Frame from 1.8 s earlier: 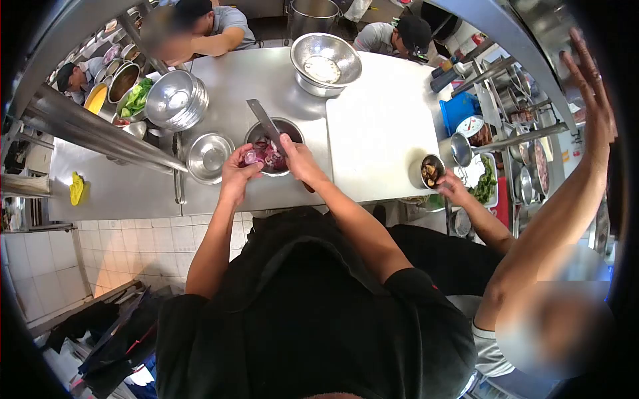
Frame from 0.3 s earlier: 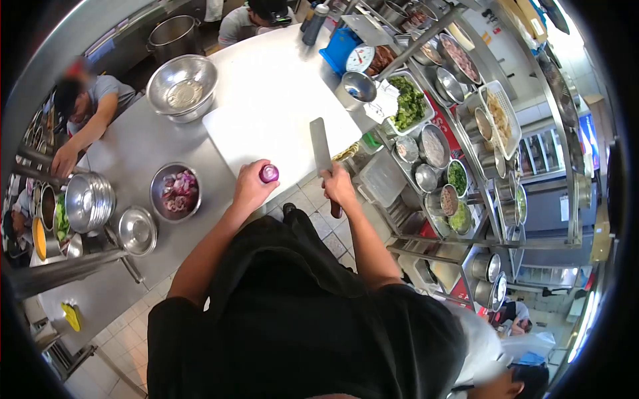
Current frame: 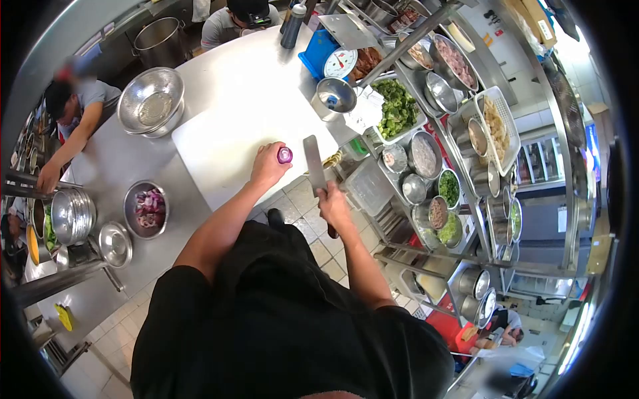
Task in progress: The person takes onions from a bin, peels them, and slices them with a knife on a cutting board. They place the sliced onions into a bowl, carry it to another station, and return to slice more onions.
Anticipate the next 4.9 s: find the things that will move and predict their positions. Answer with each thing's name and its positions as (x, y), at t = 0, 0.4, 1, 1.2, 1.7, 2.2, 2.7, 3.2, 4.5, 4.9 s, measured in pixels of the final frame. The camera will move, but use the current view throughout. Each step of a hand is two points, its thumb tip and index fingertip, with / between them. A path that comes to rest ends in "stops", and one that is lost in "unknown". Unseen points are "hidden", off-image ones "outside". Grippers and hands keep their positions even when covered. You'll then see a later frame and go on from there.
cleaver knife: (316, 172) (302, 156) (284, 149) (283, 145) (288, 154) (276, 151) (305, 148) (301, 158) (329, 146) (320, 145)
peeled red onion: (285, 155) (287, 152) (287, 152) (289, 153) (280, 155) (280, 156) (282, 154) (285, 153) hidden (301, 138)
left hand: (290, 166)/(283, 147) (287, 165)/(283, 148) (287, 163)/(285, 152) (293, 162)/(288, 149) (272, 164)/(268, 157) (282, 162)/(279, 155) (282, 162)/(282, 149) (284, 160)/(281, 151) (301, 148)/(302, 139) (298, 129)/(296, 123)
right hand: (319, 191)/(324, 190) (321, 180)/(325, 177) (303, 170)/(306, 168) (304, 167)/(306, 165) (311, 176)/(317, 174) (300, 172)/(302, 171) (319, 168)/(324, 168) (316, 181)/(320, 180) (336, 168)/(341, 166) (333, 168)/(338, 169)

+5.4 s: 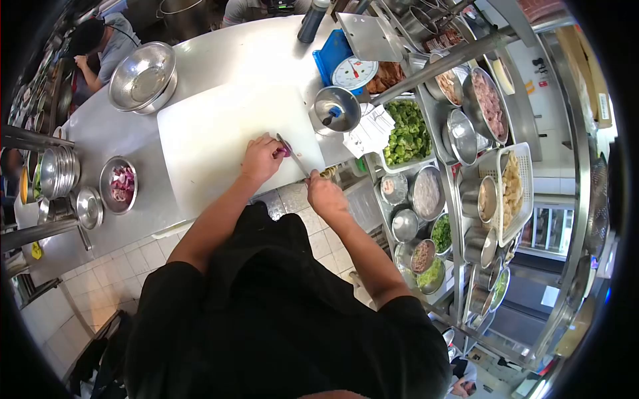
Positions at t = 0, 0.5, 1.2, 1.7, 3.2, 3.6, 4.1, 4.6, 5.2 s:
cleaver knife: (294, 157) (315, 157) (291, 162) (306, 162) (90, 261) (65, 313) (76, 265) (54, 284) (67, 291)
peeled red onion: (284, 151) (286, 150) (277, 152) (274, 154) (84, 248) (69, 303) hidden hidden hidden
left hand: (282, 154)/(281, 149) (280, 156)/(288, 145) (275, 157)/(275, 149) (274, 165)/(264, 134) (81, 246)/(77, 241) (66, 308)/(64, 305) unknown
right hand: (308, 180)/(313, 180) (318, 180)/(324, 182) (295, 190)/(302, 193) (305, 185)/(309, 187) (117, 269)/(118, 260) (81, 315)/(81, 306) (89, 271)/(92, 262) (65, 292)/(68, 285) (81, 305)/(84, 300)

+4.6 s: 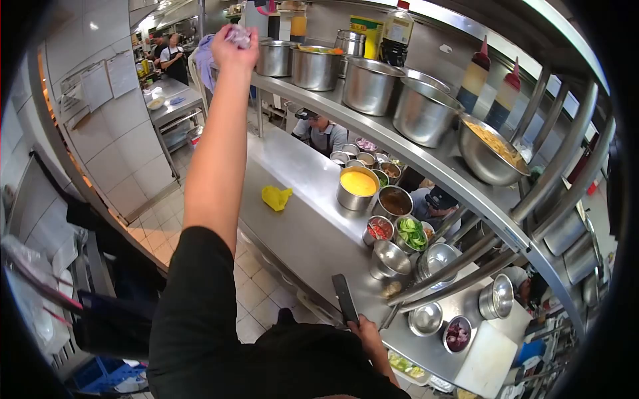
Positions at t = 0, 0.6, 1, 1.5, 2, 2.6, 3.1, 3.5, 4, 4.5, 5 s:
cleaver knife: (344, 299) (340, 320) (372, 350) outside outside (476, 381) (492, 363) stops
small steel bowl for onion peels: (457, 334) (457, 334) (457, 334) (457, 334) (457, 334) (459, 339) (493, 363) outside hidden hidden hidden
left hand: (225, 28)/(230, 23) (295, 35)/(282, 35) (275, 21)/(273, 16) (358, 317)/(361, 314) (448, 339)/(438, 342) (445, 344)/(444, 344) (479, 375)/(474, 377) outside unknown
right hand: (349, 324)/(355, 323) (329, 343)/(334, 343) (358, 373)/(361, 372) outside outside outside (478, 381)/(481, 379) unknown

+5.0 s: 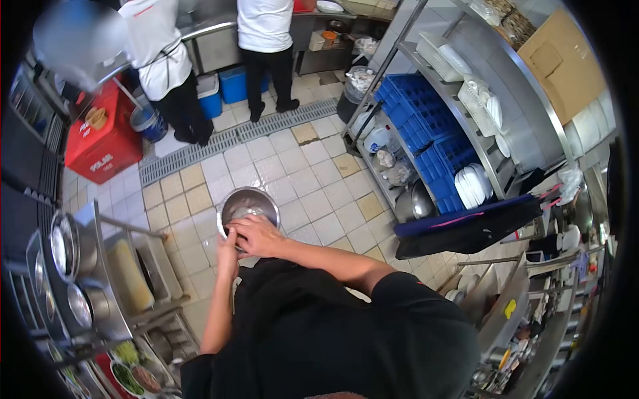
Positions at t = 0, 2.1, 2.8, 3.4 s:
small steel bowl for onion peels: (249, 214) (353, 69) (387, 263) (363, 393)
left hand: (231, 227)/(236, 226) (337, 71)/(342, 67) (381, 240)/(398, 244) (376, 375)/(383, 386)
right hand: (238, 240)/(232, 228) (324, 262)/(319, 258) (228, 279)/(232, 283) (354, 391)/(359, 393)

